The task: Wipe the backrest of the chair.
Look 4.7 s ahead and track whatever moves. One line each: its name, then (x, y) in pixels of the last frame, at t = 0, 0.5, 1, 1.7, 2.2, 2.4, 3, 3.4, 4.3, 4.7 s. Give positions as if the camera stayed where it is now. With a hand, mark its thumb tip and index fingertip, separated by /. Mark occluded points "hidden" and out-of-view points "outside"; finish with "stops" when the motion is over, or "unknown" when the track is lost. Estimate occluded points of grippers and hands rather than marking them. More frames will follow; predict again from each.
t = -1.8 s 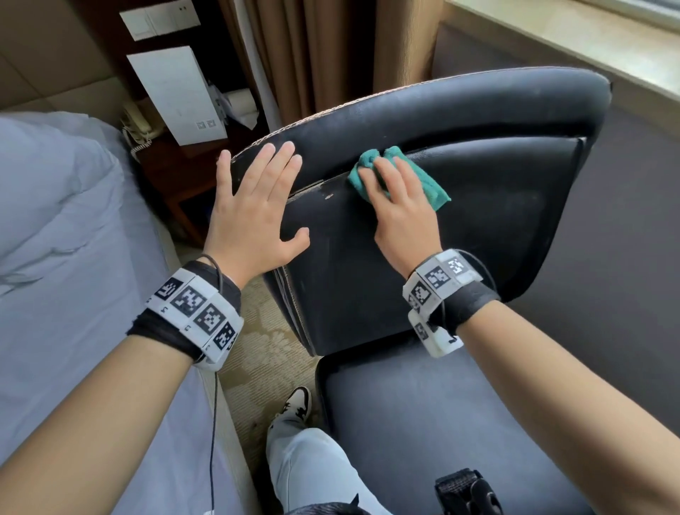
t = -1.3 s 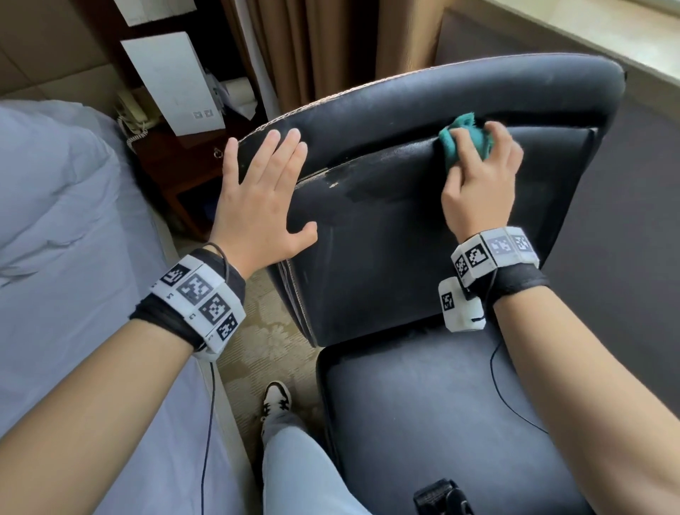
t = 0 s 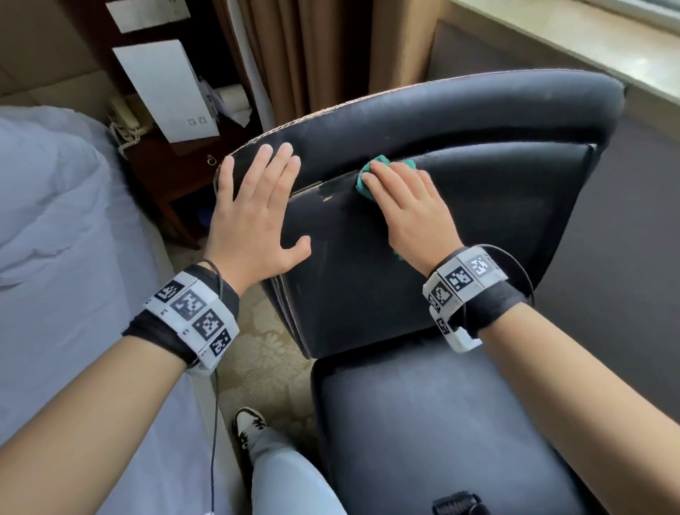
teal cleaning cloth: (380, 176) (452, 181) (390, 172) (389, 210) (405, 210) (386, 209) (422, 197) (426, 181) (383, 203) (434, 190)
right hand: (392, 202)/(370, 174) (450, 173)/(462, 143) (384, 190)/(391, 163) (399, 203)/(399, 176) (416, 175)/(426, 169) (394, 180)/(402, 176) (439, 179)/(453, 148) (424, 180)/(439, 156) (392, 198)/(385, 170) (437, 170)/(451, 149)

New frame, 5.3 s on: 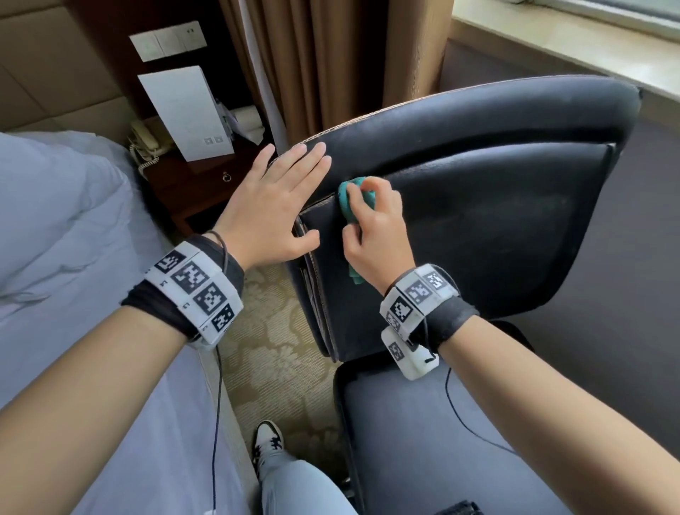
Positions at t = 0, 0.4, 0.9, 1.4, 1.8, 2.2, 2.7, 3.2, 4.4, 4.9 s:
teal cleaning cloth: (352, 207) (399, 199) (336, 215) (380, 203) (347, 213) (317, 223) (305, 230) (292, 237) (342, 226) (320, 253)
left hand: (318, 230)/(321, 164) (316, 232)/(324, 164) (315, 230)/(324, 162) (293, 221)/(311, 152) (289, 229)/(274, 144) (285, 230)/(271, 149) (287, 238)/(274, 153) (281, 246)/(276, 154) (289, 245)/(280, 153) (290, 229)/(283, 152)
right hand: (348, 225)/(349, 193) (404, 199)/(404, 173) (341, 229)/(332, 205) (382, 211)/(383, 179) (348, 227)/(347, 194) (328, 235)/(319, 213) (319, 237)/(307, 220) (291, 248)/(276, 235) (348, 217)/(337, 188) (325, 257)/(314, 230)

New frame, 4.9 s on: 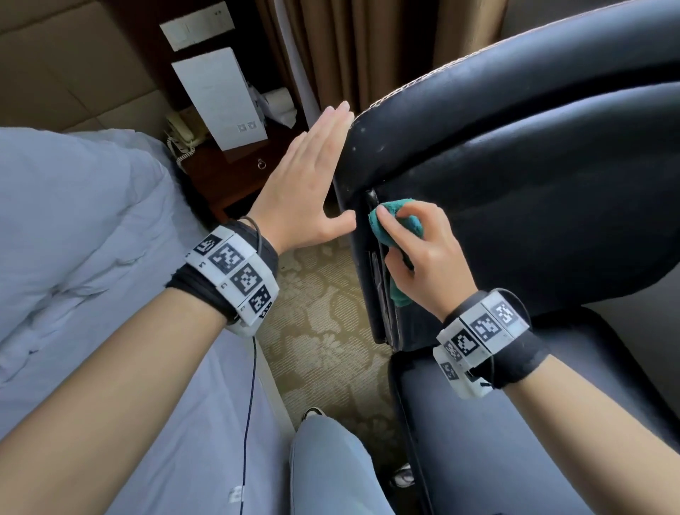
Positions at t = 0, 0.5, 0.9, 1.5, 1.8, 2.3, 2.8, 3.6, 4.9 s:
teal cleaning cloth: (390, 234) (391, 215) (408, 196) (402, 214) (400, 240) (392, 194) (404, 247) (397, 255) (402, 272)
left hand: (356, 208)/(346, 118) (356, 200)/(348, 113) (359, 198)/(353, 110) (372, 183)/(368, 93) (376, 179)/(372, 94) (375, 183)/(371, 95) (374, 180)/(371, 91) (374, 182)/(371, 91) (378, 205)/(377, 116)
right hand: (396, 239)/(381, 208) (402, 214)/(389, 183) (411, 200)/(404, 172) (404, 207)/(401, 171) (397, 244)/(402, 209) (396, 198)/(395, 166) (409, 254)/(415, 219) (401, 257)/(405, 229) (404, 277)/(409, 244)

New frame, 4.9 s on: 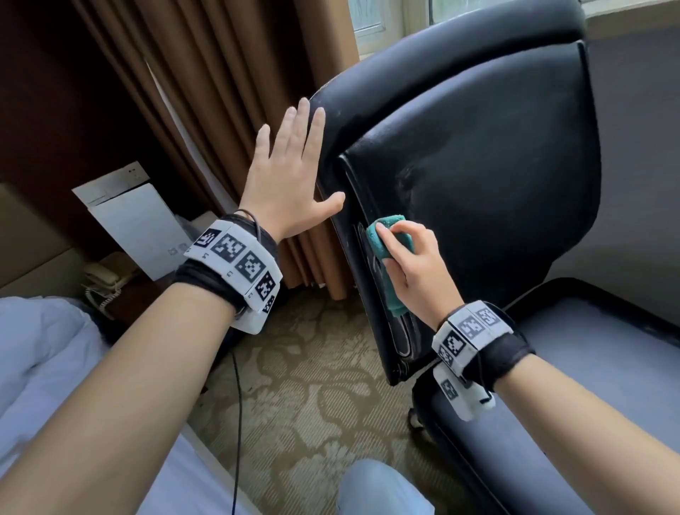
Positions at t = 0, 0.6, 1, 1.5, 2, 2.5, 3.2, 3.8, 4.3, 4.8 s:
teal cleaning cloth: (387, 255) (392, 263) (378, 229) (391, 267) (390, 263) (360, 185) (397, 251) (405, 135) (432, 73) (378, 165)
left hand: (340, 192)/(313, 111) (333, 190)/(310, 112) (340, 188)/(314, 108) (344, 184)/(315, 113) (343, 181)/(316, 114) (351, 179)/(318, 114) (340, 174)/(320, 108) (342, 113)/(312, 87) (343, 121)/(327, 98) (341, 115)/(323, 106)
right hand: (391, 257)/(381, 227) (401, 260)/(385, 236) (387, 225)/(374, 208) (399, 271)/(388, 248) (399, 264)/(387, 245) (366, 186)/(356, 165) (400, 239)/(389, 211) (405, 111)/(398, 81) (433, 45)/(417, 20) (373, 155)/(353, 141)

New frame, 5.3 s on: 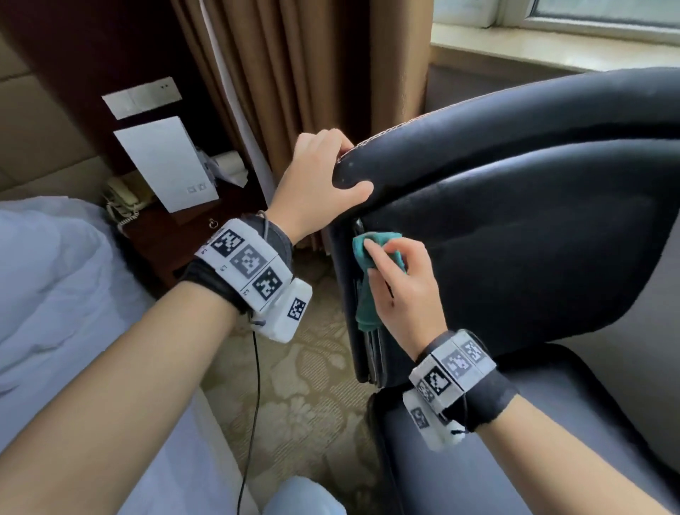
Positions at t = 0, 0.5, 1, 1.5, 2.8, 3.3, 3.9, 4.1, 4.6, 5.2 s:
teal cleaning cloth: (370, 274) (366, 275) (369, 285) (364, 314) (357, 307) (357, 298) (386, 393) (393, 395) (396, 401) (423, 416)
left hand: (370, 180)/(351, 163) (367, 184)/(349, 145) (359, 194)/(366, 136) (354, 197)/(368, 150) (353, 193)/(370, 153) (330, 215)/(347, 172) (383, 378)/(364, 356) (391, 437)/(383, 402) (372, 397)/(385, 392) (424, 422)/(413, 406)
right hand: (376, 266)/(370, 245) (363, 273)/(373, 237) (374, 273)/(386, 239) (368, 309)/(370, 282) (359, 301)/(354, 276) (360, 290)/(352, 259) (389, 377)/(411, 358) (407, 382)/(425, 358) (430, 384)/(433, 389) (425, 384)/(430, 370)

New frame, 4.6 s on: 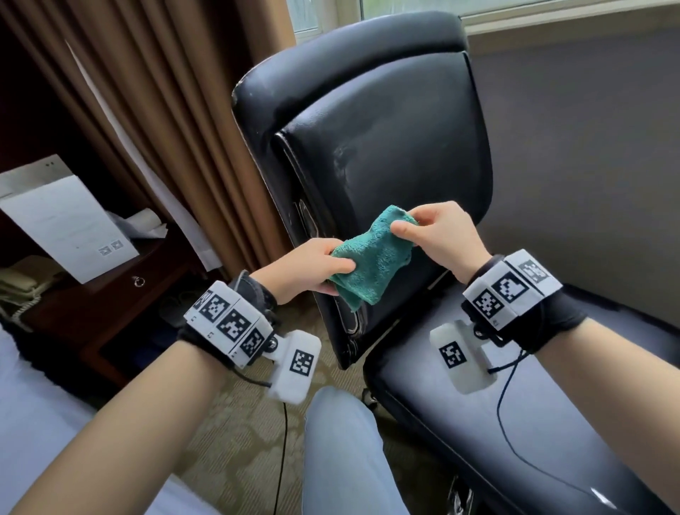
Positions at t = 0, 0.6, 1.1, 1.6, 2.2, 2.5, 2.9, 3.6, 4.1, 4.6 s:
teal cleaning cloth: (373, 258) (397, 251) (375, 268) (357, 271) (380, 273) (395, 287) (386, 282) (382, 271) (381, 285) (382, 283)
left hand: (353, 264)/(362, 260) (399, 251)/(388, 251) (341, 232)/(347, 238) (336, 226)/(342, 241) (327, 255)/(327, 250) (357, 262)/(365, 304) (355, 261)/(358, 261) (361, 260)/(359, 257) (356, 278)/(357, 264) (362, 265)/(375, 272)
right hand: (392, 221)/(397, 232) (387, 213)/(388, 215) (407, 250)/(384, 246) (388, 252)/(391, 263) (389, 238)/(403, 252) (381, 239)/(385, 242) (385, 239)/(397, 244) (397, 241)/(380, 217) (394, 262)/(397, 259) (396, 247)/(384, 251)

